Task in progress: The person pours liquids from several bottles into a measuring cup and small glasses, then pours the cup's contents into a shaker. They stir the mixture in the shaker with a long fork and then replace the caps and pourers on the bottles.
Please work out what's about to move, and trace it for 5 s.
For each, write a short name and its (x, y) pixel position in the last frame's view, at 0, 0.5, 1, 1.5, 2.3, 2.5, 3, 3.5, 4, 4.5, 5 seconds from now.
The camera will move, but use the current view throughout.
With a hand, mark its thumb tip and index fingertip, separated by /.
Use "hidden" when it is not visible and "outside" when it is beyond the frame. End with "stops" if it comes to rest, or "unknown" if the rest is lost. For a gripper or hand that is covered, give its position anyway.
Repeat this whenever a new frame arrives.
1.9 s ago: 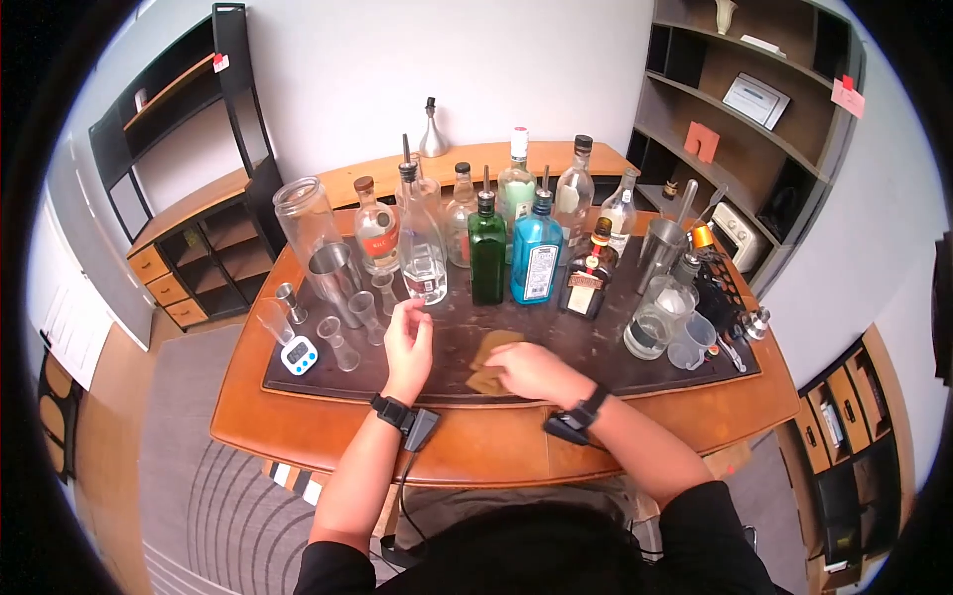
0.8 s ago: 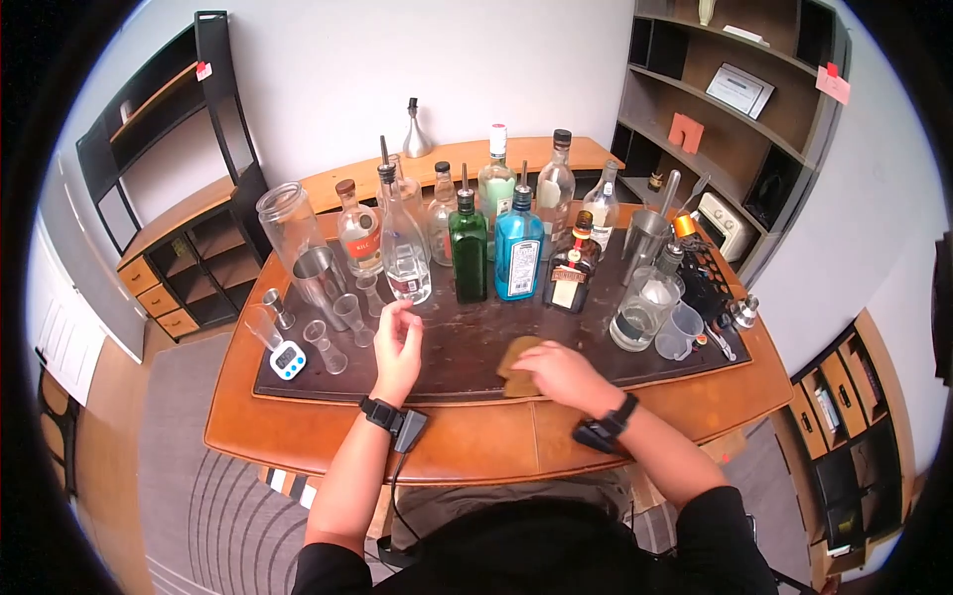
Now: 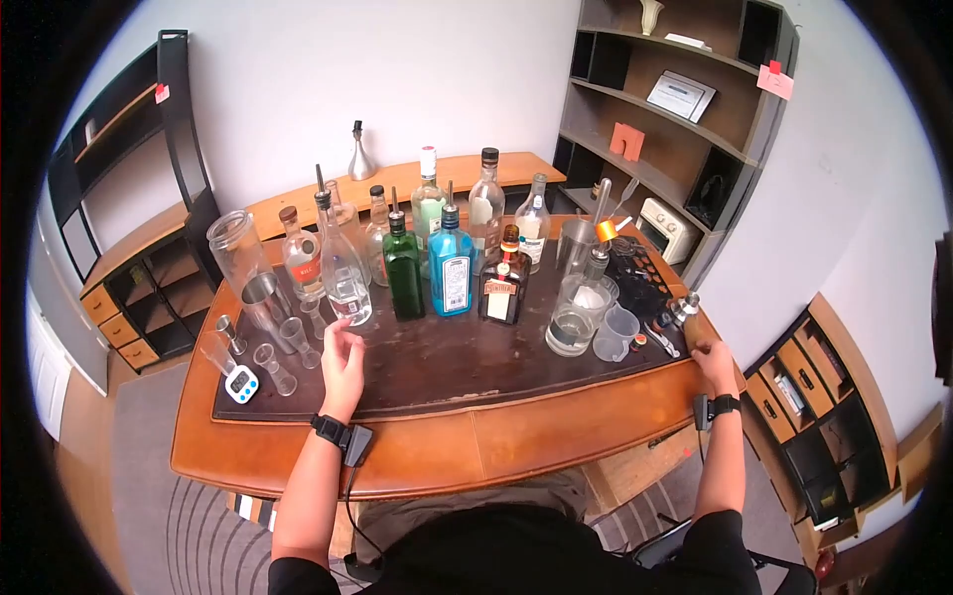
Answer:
clear plastic jigger: (276, 370) (276, 370) (276, 370) (276, 370) (276, 370) (275, 366) (371, 343) (370, 342) (384, 356) (361, 329) (366, 334)
left hand: (358, 340)/(349, 322) (369, 347)/(365, 336) (377, 348)/(372, 337) (368, 343)/(366, 329) (308, 382)/(288, 364) (307, 378)/(289, 361) (378, 363)/(387, 333) (386, 368)/(393, 343) (393, 380)/(403, 359) (375, 354)/(379, 329) (376, 360)/(384, 332)
right hand: (704, 345)/(709, 343) (548, 378)/(570, 381) (462, 336)/(476, 292) (463, 341)/(484, 297) (470, 334)/(477, 297) (473, 331)/(473, 307) (475, 333)/(470, 324) (467, 341)/(464, 338) (468, 339)/(461, 332) (478, 321)/(473, 311) (589, 235)/(603, 207)

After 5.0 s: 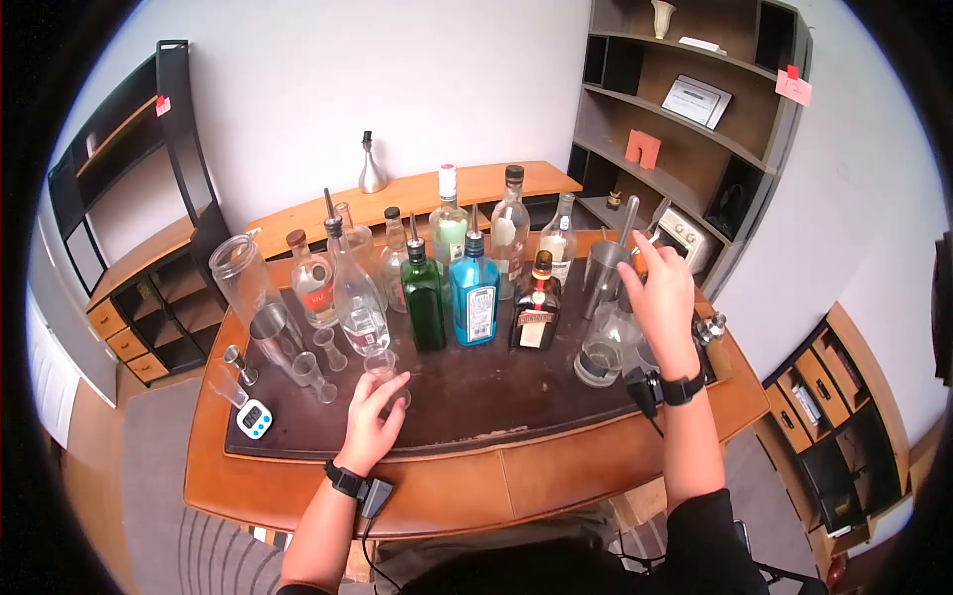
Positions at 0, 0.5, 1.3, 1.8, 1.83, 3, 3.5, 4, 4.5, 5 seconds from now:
orange bottle cap: (640, 260) (552, 244) (542, 262) stops
squat clear bottle with pourer: (606, 345) (606, 345) (606, 345) (611, 343) (611, 344) (516, 346) (511, 321) (517, 309) (524, 300) (528, 299)
left hand: (399, 403)/(407, 375) (397, 402)/(401, 374) (395, 400)/(400, 374) (399, 405)/(407, 387) (398, 404)/(406, 387) (403, 410)/(412, 395) (403, 411)/(413, 391) (401, 409)/(411, 389) stops
right hand: (627, 267)/(642, 237) (536, 253)/(548, 239) (544, 284)/(573, 261) (598, 343)/(654, 307) (596, 344)/(651, 308) (527, 377)/(498, 331) (523, 328)/(482, 309) (528, 315)/(483, 297) (535, 309)/(490, 289) (538, 307)/(494, 287)

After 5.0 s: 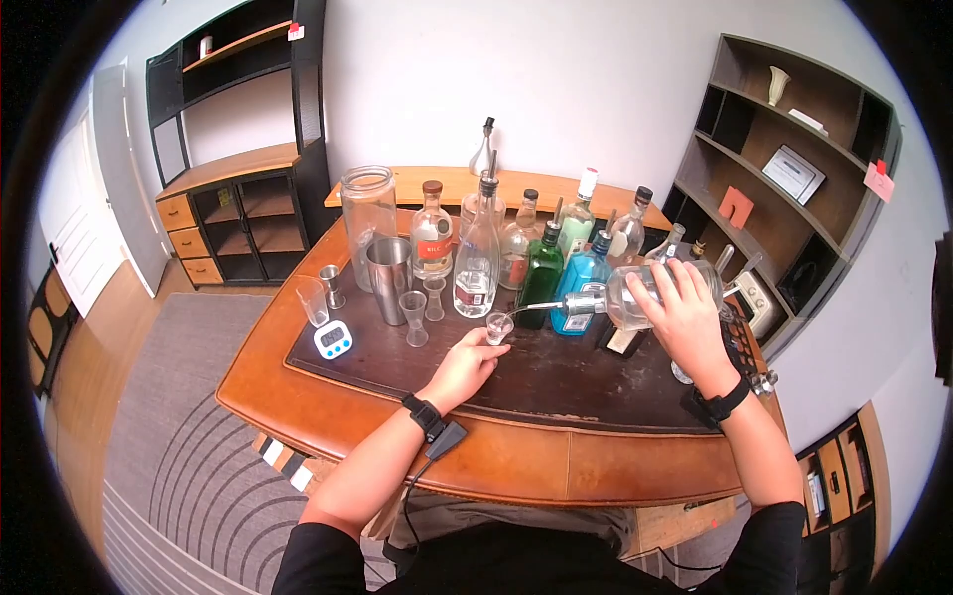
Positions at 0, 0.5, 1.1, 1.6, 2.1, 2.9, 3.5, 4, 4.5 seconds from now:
clear plastic jigger: (496, 336) (494, 334) (494, 334) (494, 336) (490, 332) (404, 258) (430, 266) (477, 333) (465, 321)
squat clear bottle with pourer: (652, 296) (632, 314) (617, 326) (676, 343) (674, 355) (691, 358) (693, 357) (700, 355) (687, 358)
left hand: (491, 362)/(508, 348) (493, 360)/(508, 344) (495, 360)/(508, 344) (495, 360)/(508, 345) (494, 358)/(507, 341) (424, 261)/(427, 246) (433, 267)/(444, 256) (483, 346)/(493, 329) (474, 341)/(482, 325)
right hand: (659, 304)/(635, 276) (639, 327)/(620, 294) (618, 356)/(625, 304) (651, 355)/(706, 332) (647, 366)/(696, 344) (649, 366)/(698, 347) (648, 367)/(696, 347) (658, 367)/(706, 350) (557, 387)/(564, 359)

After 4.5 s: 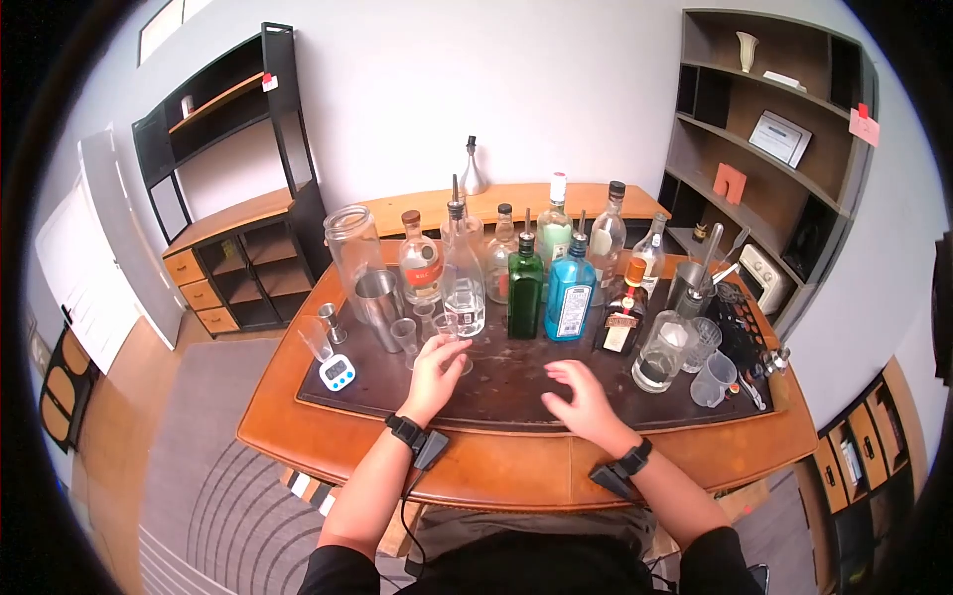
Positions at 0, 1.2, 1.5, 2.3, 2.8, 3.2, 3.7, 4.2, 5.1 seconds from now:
clear plastic jigger: (451, 341) (440, 337) (459, 341) (478, 350) (490, 360) (488, 361) (482, 356) (479, 354) (472, 349)
tall tapered clear bottle with pourer: (462, 283) (582, 366) (667, 393) (631, 361) (640, 336) (642, 324) (649, 319) (650, 328) (616, 362)
left hand: (463, 359)/(468, 342) (452, 357)/(459, 344) (467, 366)/(475, 349) (475, 378)/(488, 367) (485, 386)/(496, 375) (485, 385)/(496, 373) (484, 380)/(493, 368) (484, 378)/(491, 366) (479, 373)/(485, 360)
right hand: (547, 395)/(550, 366) (567, 411)/(593, 350) (635, 429)/(679, 374) (659, 398)/(656, 341) (662, 344)/(629, 314) (663, 331)/(627, 300) (673, 329)/(635, 295) (672, 336)/(639, 300) (629, 387)/(612, 332)

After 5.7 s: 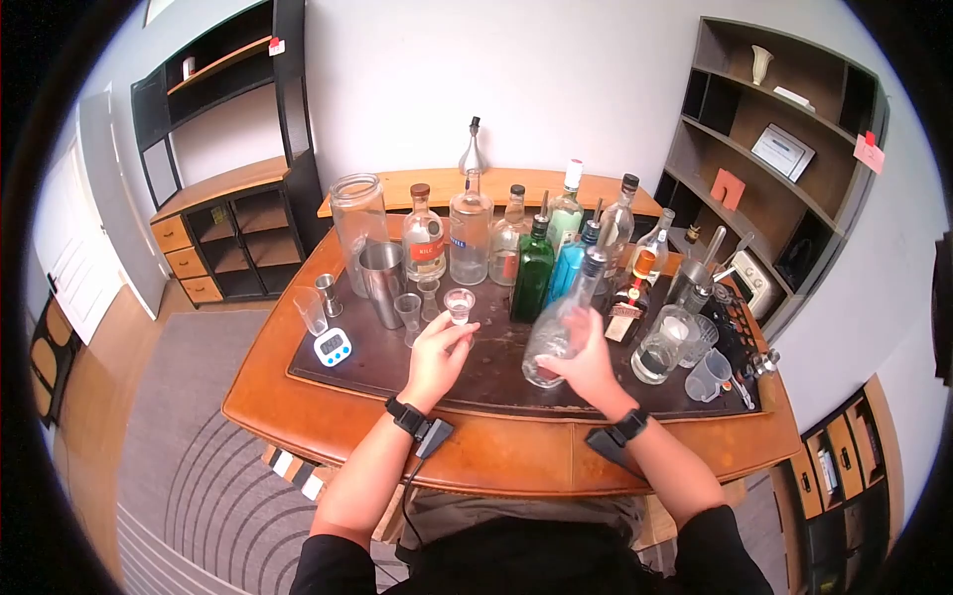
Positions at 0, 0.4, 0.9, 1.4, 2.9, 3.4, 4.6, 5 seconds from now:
clear plastic jigger: (460, 315) (442, 309) (446, 308) (405, 265) (472, 339) (483, 346) (384, 333) (384, 333)
tall tapered clear bottle with pourer: (560, 330) (479, 278) (477, 265) stops
left hand: (468, 338)/(475, 324) (454, 331)/(460, 317) (455, 330)/(461, 317) (426, 280)/(427, 266) (483, 350)/(487, 336) (490, 356)/(496, 344) (449, 349)/(429, 322) (442, 338)/(429, 314)
right hand: (538, 360)/(575, 305) (461, 304)/(496, 256) (481, 332)/(513, 280) (587, 395)/(607, 337) (619, 369)/(620, 372) (612, 371)/(618, 389) (607, 380)/(616, 393) (590, 380)/(594, 368)

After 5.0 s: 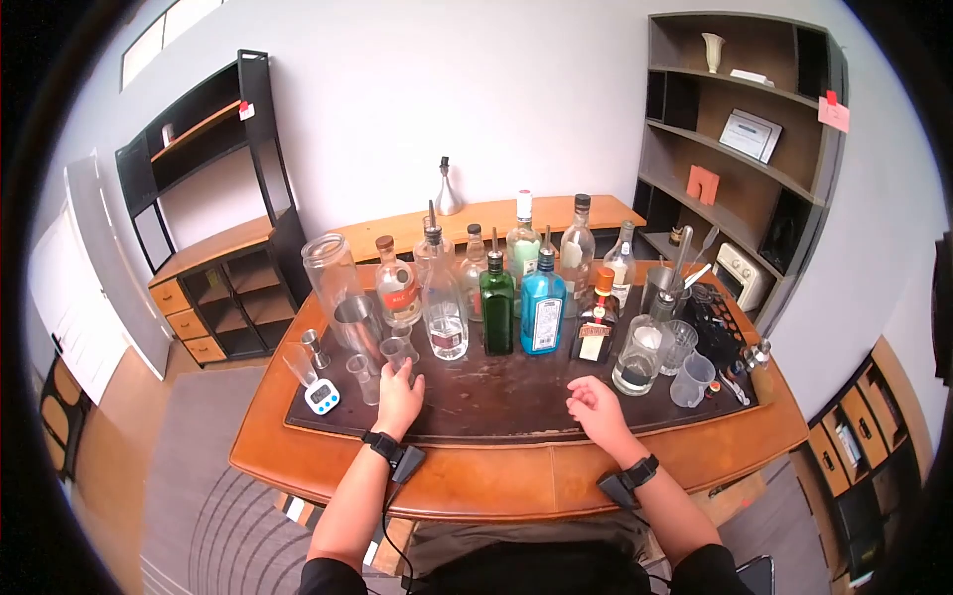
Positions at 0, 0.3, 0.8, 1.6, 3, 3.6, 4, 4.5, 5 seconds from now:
clear plastic jigger: (398, 360) (410, 354) (412, 352) (420, 358) (440, 369) stops
green square bottle with pourer: (497, 308) (497, 308) (496, 307) (577, 363) (558, 299) (555, 293) (548, 296) (541, 294) (535, 293)
left hand: (420, 379)/(405, 358) (426, 377)/(429, 363) (432, 380)/(434, 364) (442, 388)/(446, 365) (444, 399)/(455, 382) stops
right hand: (565, 402)/(568, 390) (491, 348)/(522, 307) (483, 328)/(517, 296) (560, 389)/(601, 351) (563, 318)/(541, 297) (563, 309)/(537, 288) (558, 310)/(532, 290) (549, 311)/(524, 291) (542, 311)/(518, 291)

